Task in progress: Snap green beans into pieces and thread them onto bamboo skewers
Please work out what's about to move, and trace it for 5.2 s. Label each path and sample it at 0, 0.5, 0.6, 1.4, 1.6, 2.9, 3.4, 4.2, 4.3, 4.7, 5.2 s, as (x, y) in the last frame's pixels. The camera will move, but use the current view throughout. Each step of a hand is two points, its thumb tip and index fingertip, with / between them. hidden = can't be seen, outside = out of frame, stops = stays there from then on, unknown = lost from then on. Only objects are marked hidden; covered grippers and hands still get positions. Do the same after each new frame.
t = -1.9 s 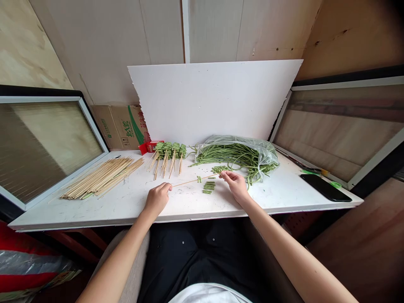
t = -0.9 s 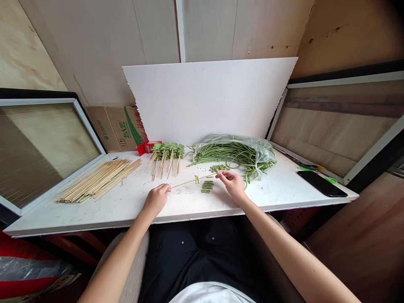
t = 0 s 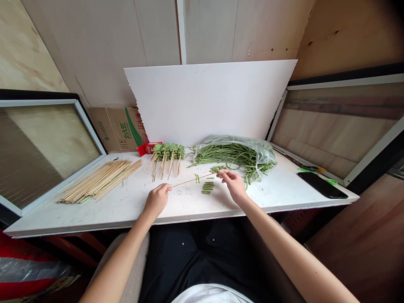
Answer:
green bean piece: (218, 174) (218, 174) (218, 174) (207, 181) (207, 181) hidden hidden hidden hidden hidden hidden
green bean piece: hidden hidden hidden hidden hidden (206, 191) (218, 176) (223, 173) stops
right hand: (220, 171)/(217, 173) (219, 173)/(217, 175) (219, 173)/(217, 175) (209, 180)/(208, 185) (208, 180)/(207, 185) (207, 191)/(207, 192) (218, 175)/(217, 174) (224, 171)/(221, 172) (224, 171)/(221, 172) (224, 172)/(223, 173) (222, 174)/(222, 174)

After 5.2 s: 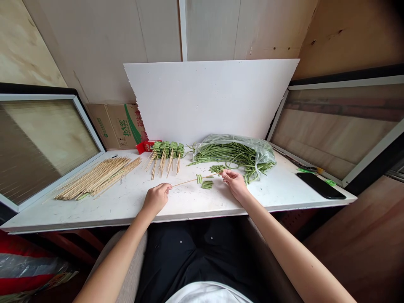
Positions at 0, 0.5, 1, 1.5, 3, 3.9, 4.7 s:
green bean piece: (223, 173) (223, 172) (222, 173) (220, 173) (218, 173) (214, 177) (213, 176)
right hand: (221, 173)/(222, 173) (222, 172)/(221, 171) (224, 170)/(223, 173) (222, 171)/(220, 173) (219, 173)/(217, 174) (214, 177)/(212, 179) (213, 177)/(212, 180)

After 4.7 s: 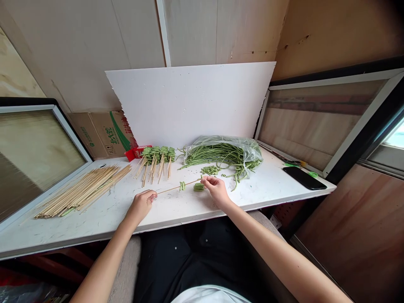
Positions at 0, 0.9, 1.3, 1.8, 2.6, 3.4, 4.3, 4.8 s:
bamboo skewer with green bean pieces: (177, 187) (176, 185) (177, 186) (180, 186) (182, 189) (183, 189) (180, 179) (180, 179)
left hand: (149, 199)/(156, 199) (145, 198)/(156, 195) (151, 198)/(158, 199) (154, 198)/(164, 196) (159, 202)/(165, 203) (158, 202)/(168, 201) (157, 197)/(164, 196) (156, 197)/(164, 195)
right hand: (202, 179)/(202, 182) (204, 177)/(202, 181) (204, 177)/(203, 179) (199, 181)/(200, 187) (198, 183)/(200, 187) (197, 183)/(197, 187) (197, 190)/(197, 192) (197, 191)/(194, 193)

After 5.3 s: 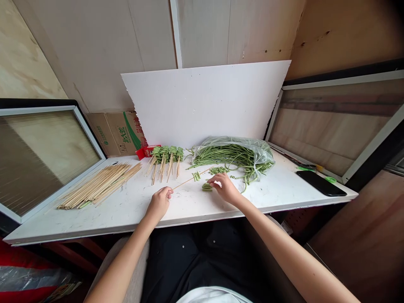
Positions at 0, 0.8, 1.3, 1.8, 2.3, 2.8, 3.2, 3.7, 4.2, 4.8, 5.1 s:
green bean piece: (209, 183) (219, 173) (218, 174) (218, 173) (218, 176) (218, 175) (218, 176) (218, 176) stops
right hand: (210, 182)/(208, 184) (220, 173)/(217, 174) (220, 173)/(217, 174) (220, 173)/(217, 173) (219, 174)/(217, 174) (220, 173)/(217, 174) (219, 173)/(217, 175) (218, 173)/(216, 174) (218, 174)/(217, 176) (218, 175)/(216, 179) (218, 176)/(215, 179)

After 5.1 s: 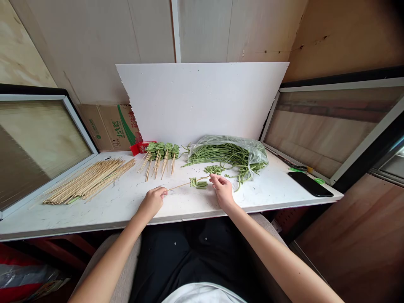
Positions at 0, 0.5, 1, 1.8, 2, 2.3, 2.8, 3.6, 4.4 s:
bamboo skewer with green bean pieces: (186, 183) (187, 183) (186, 184) (182, 175) (182, 174) (183, 177) (185, 181) stops
green bean piece: (211, 177) (211, 177) (202, 181) hidden hidden hidden hidden hidden hidden
green bean piece: hidden hidden hidden (200, 187) (200, 186) (207, 178) (212, 174) stops
left hand: (160, 195)/(167, 196) (159, 196)/(167, 196) (159, 196)/(170, 194) (153, 194)/(164, 189) (157, 190)/(164, 189) (163, 187)/(165, 191) (164, 189)/(166, 193) (163, 189)/(166, 193) (162, 191)/(166, 194)
right hand: (212, 174)/(210, 177) (211, 174)/(210, 180) (203, 178)/(203, 184) (200, 185)/(202, 187) (203, 187)/(201, 188) (207, 177)/(206, 180) (214, 172)/(211, 174) (213, 172)/(210, 174) (212, 173)/(210, 176)

